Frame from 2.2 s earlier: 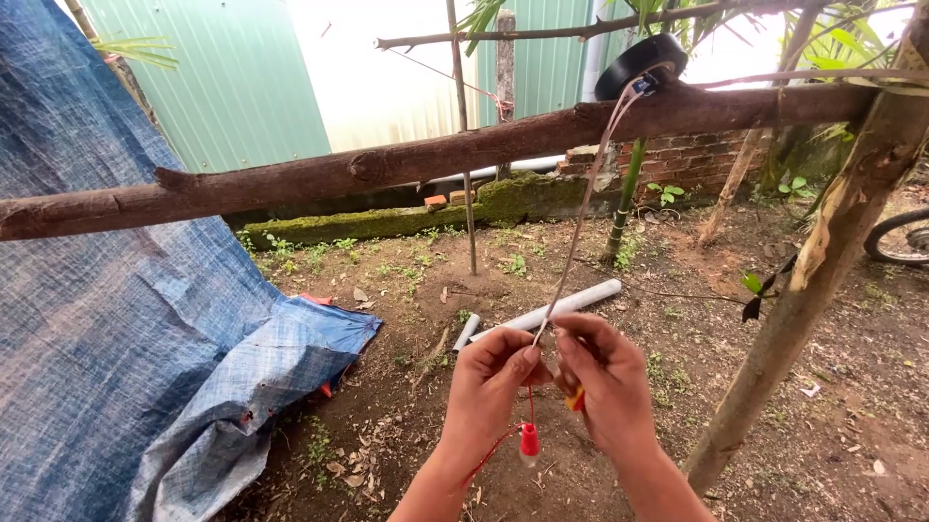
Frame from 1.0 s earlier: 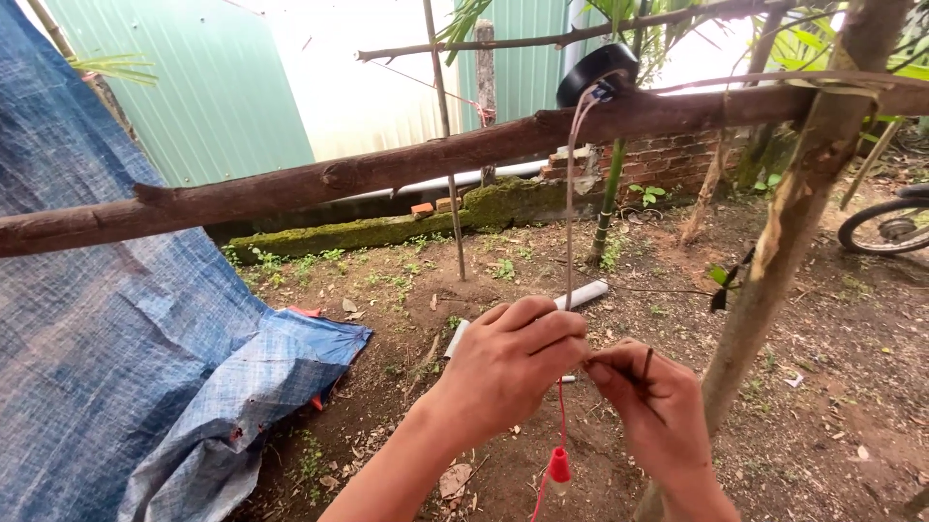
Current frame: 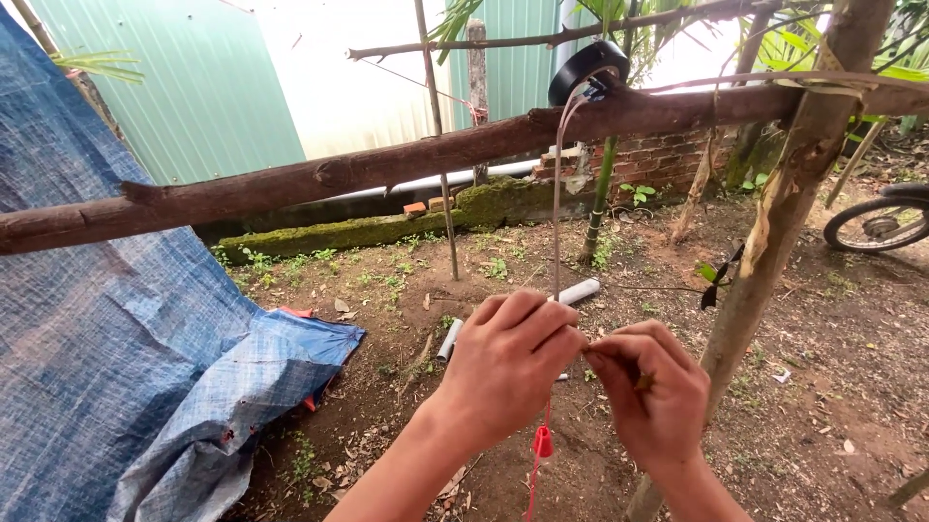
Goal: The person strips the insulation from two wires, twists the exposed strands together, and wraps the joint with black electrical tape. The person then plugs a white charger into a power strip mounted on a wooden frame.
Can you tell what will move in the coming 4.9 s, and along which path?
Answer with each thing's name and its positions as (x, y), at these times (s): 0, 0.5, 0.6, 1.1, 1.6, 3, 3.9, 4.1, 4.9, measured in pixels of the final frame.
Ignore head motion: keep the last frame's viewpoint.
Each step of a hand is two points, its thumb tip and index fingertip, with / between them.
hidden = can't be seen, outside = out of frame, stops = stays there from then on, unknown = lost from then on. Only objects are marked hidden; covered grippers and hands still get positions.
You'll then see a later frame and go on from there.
small bulb in red socket with red wires: (543, 442) (554, 451) (563, 454) (547, 464) (544, 458) (548, 451) (537, 451) (548, 455) (546, 458)
red and yellow screwdriver: (642, 383) (645, 382) (648, 384) (647, 393) (650, 378) (585, 407) (614, 396) (592, 399) (571, 388)
left hand: (570, 338)/(578, 339) (588, 343)/(595, 338) (593, 344)/(594, 341) (591, 347)/(588, 343) (566, 361)/(559, 355) (552, 369)/(547, 345) (542, 363)/(544, 360) (539, 362)/(541, 366) (524, 372)/(523, 378)
right hand: (589, 357)/(599, 349) (603, 358)/(598, 357) (607, 358)/(600, 357) (619, 353)/(597, 347) (585, 363)/(581, 361) (555, 359)/(561, 356) (568, 363)/(562, 357) (570, 337)/(554, 338) (542, 346)/(537, 340)

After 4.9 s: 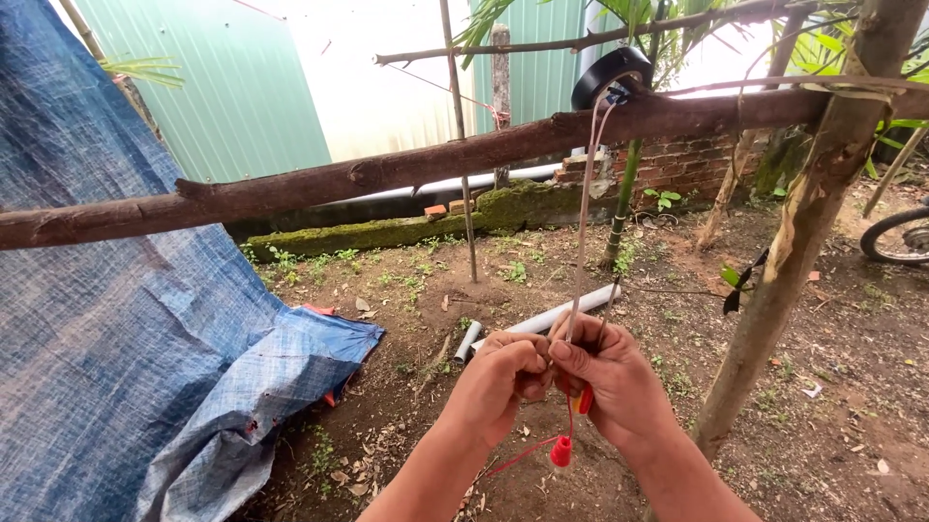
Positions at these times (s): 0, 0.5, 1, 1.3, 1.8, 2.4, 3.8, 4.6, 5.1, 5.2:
small bulb in red socket with red wires: (562, 452) (578, 388) (552, 440) (560, 448) (563, 443) (563, 446) (556, 442) (551, 453) stops
left hand: (542, 369)/(540, 374) (589, 457)/(576, 469) (541, 368)/(540, 359) (551, 362)/(553, 345) (553, 359)/(560, 350) (556, 361)/(558, 354) (552, 362)/(546, 350) (540, 359)/(549, 361) stops

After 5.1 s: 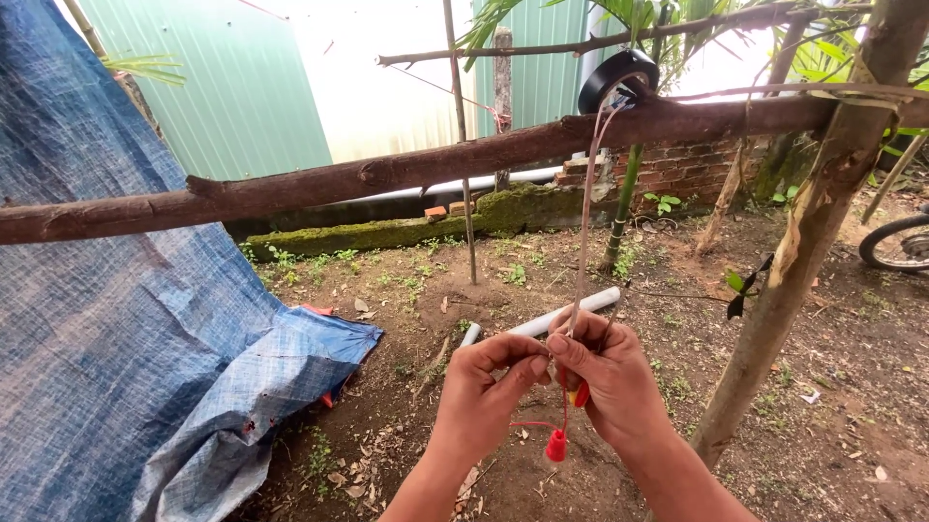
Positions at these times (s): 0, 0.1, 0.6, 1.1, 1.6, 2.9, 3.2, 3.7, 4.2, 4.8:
red and yellow screwdriver: (584, 384) (583, 384) (586, 391) (613, 387) (622, 389) (597, 383) (597, 372) (595, 378) (598, 384) (630, 388)
right hand: (553, 339)/(550, 336) (555, 340)/(550, 334) (575, 342)/(569, 328) (561, 363)/(563, 355) (566, 370)/(568, 354) (566, 349)/(554, 339) (556, 351)/(557, 347) (554, 351)/(558, 352) (564, 348)/(572, 345) (573, 367)/(584, 350)

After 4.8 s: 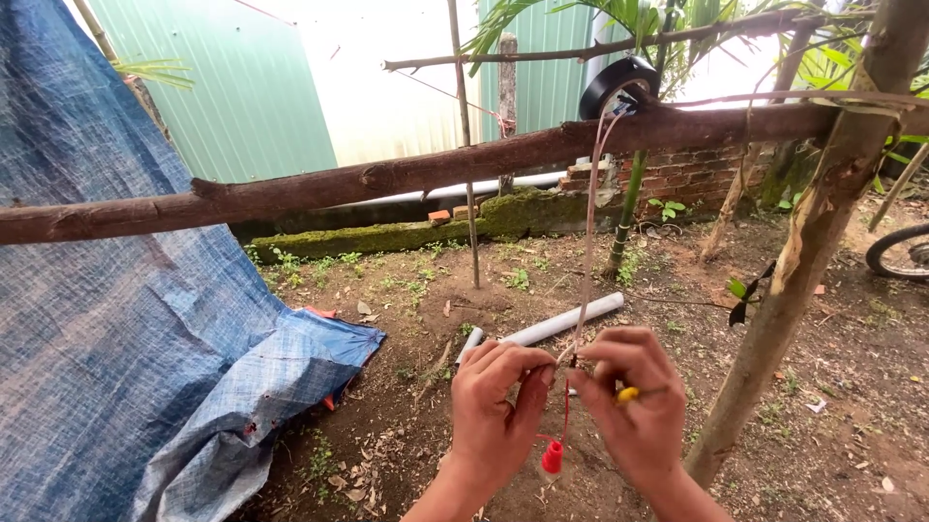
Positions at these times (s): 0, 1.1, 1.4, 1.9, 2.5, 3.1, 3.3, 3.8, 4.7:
small bulb in red socket with red wires: (552, 458) (556, 445) (548, 448) (561, 449) (580, 473) (578, 475) (567, 469) (575, 477) (560, 456)
red and yellow screwdriver: (629, 394) (612, 377) (617, 401) (589, 387) (641, 389) hidden hidden hidden hidden
left hand: (551, 366)/(556, 367) (556, 364)/(556, 374) (552, 364)/(552, 368) (563, 366)/(559, 378) (556, 370)/(557, 376) (545, 368)/(544, 351) (552, 362)/(551, 359) (548, 354)/(541, 359) (550, 373)/(540, 354)
right hand: (572, 373)/(583, 356) (576, 366)/(570, 381) (569, 373)/(566, 358) (578, 369)/(574, 375) (588, 367)/(593, 339) (568, 356)/(559, 343) (565, 358)/(555, 341) (562, 357)/(551, 345) (562, 355)/(548, 345)

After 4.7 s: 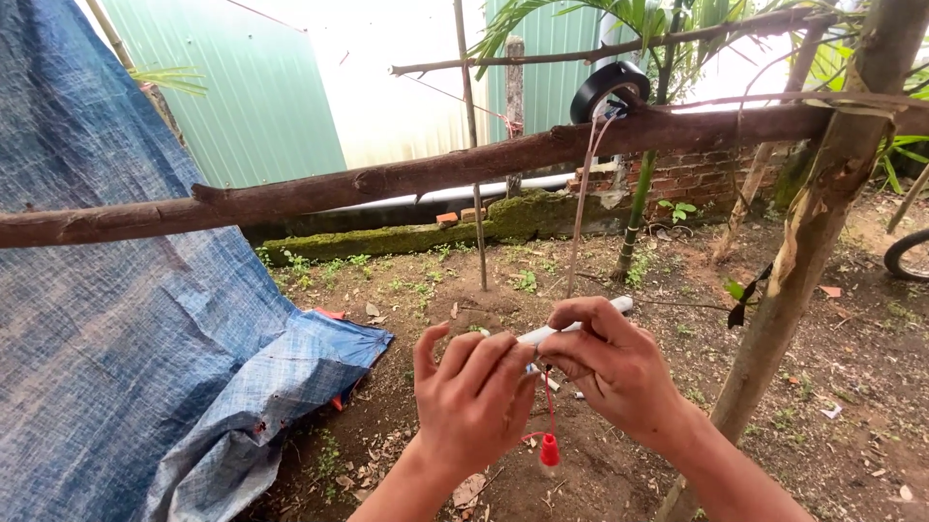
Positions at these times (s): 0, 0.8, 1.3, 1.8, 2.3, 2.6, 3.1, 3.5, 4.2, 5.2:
small bulb in red socket with red wires: (549, 451) (541, 439) (544, 454) (540, 435) (529, 432) (541, 443) (506, 445) (498, 421) (504, 437) (430, 437)
left hand: (540, 370)/(531, 351) (516, 357)/(517, 337) (531, 361)/(528, 369) (507, 359)/(508, 345) (528, 366)/(527, 380) (486, 370)/(500, 367) (479, 442)/(488, 415) (471, 381)/(480, 356) (504, 372)/(511, 356) (512, 361)/(517, 354)
right hand: (553, 352)/(540, 343) (550, 353)/(545, 348) (546, 354)/(542, 350) (544, 353)/(541, 346) (539, 355)/(534, 351) (543, 352)/(540, 349) (536, 348)/(532, 347) (532, 351)/(526, 346) stops

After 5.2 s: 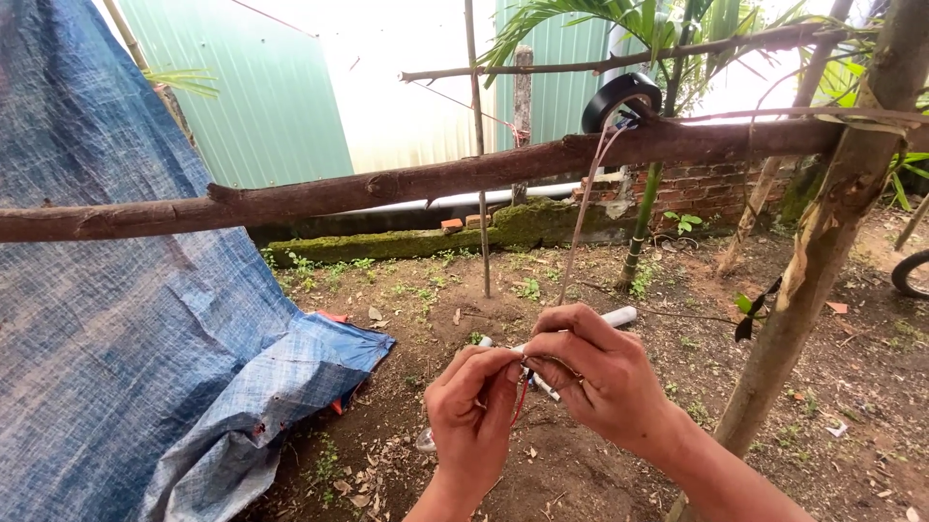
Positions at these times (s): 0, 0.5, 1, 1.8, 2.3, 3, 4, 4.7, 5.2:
small bulb in red socket with red wires: (433, 438) (439, 452) (502, 480) (500, 476) (540, 431) (493, 484) (496, 475) (545, 433) (523, 447)
red and yellow screwdriver: hidden hidden (567, 437) (554, 419) (603, 396) (580, 404) (567, 405) (558, 393) (571, 428)
left hand: (516, 365)/(521, 357) (526, 367)/(528, 363) (533, 373)/(533, 370) (542, 376)/(546, 386) (537, 373)/(540, 358) (541, 377)/(549, 385) (546, 376)/(547, 387) (538, 370)/(538, 362) (544, 372)/(545, 376)
right hand: (533, 355)/(525, 349) (540, 361)/(531, 357) (546, 381)/(537, 372) (551, 373)/(544, 348) (551, 364)/(552, 357) (561, 369)/(552, 360) (553, 376)/(554, 358) (557, 359)/(553, 352) (558, 372)/(549, 350)

